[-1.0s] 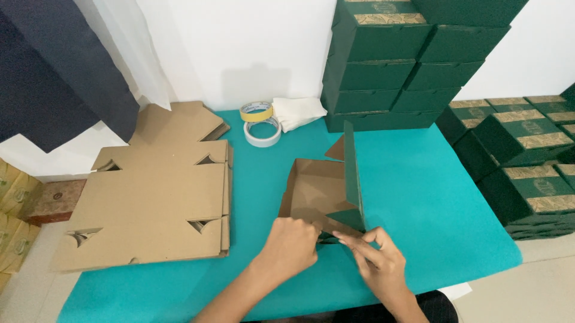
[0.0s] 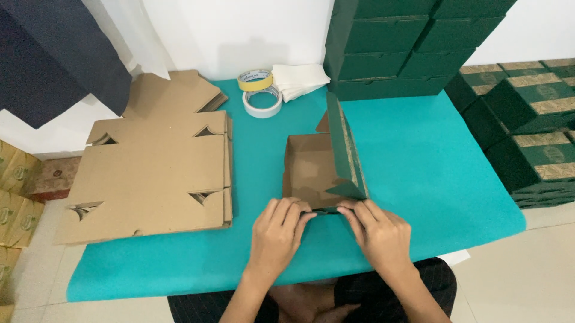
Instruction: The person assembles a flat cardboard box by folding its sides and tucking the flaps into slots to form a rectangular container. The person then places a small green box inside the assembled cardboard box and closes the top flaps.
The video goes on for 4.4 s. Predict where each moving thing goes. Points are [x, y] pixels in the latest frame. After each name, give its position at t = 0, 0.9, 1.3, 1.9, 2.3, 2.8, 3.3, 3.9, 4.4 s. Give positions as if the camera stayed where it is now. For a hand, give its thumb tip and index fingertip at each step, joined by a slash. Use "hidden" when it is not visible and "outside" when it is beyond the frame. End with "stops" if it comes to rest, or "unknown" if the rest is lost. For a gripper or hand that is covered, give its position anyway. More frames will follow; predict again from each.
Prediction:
left hand: [314, 214]/[305, 211] [309, 211]/[307, 212] [312, 213]/[308, 209] [309, 207]/[305, 205] [308, 209]/[302, 208] [314, 212]/[307, 211] [313, 213]/[305, 211] [304, 214]/[297, 211] [303, 207]/[302, 206]
right hand: [341, 210]/[347, 208] [339, 218]/[335, 211] [338, 221]/[335, 215] [337, 223]/[332, 214] [333, 225]/[331, 208] [341, 222]/[335, 213] [341, 222]/[330, 213] [337, 225]/[339, 213] [345, 221]/[341, 217]

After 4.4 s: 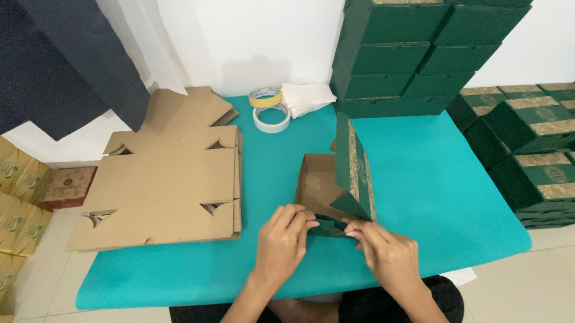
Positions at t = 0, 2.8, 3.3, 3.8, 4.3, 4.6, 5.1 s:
green cardboard box with gold pattern: [336, 184] [316, 208] [316, 208] [314, 202] stops
white paper napkin: [307, 97] [303, 77] [445, 166] [299, 209] [294, 221] [305, 209] [305, 209]
left hand: [312, 219]/[311, 219] [282, 246]/[285, 242] [275, 231]/[260, 209] [272, 228]/[260, 206] [273, 228]/[266, 209] [249, 219]/[241, 198] [259, 190]/[273, 166]
right hand: [353, 234]/[349, 230] [312, 87]/[310, 80] [439, 182]/[467, 177] [314, 215]/[313, 215] [315, 228]/[312, 231] [337, 232]/[344, 222] [371, 193]/[353, 168]

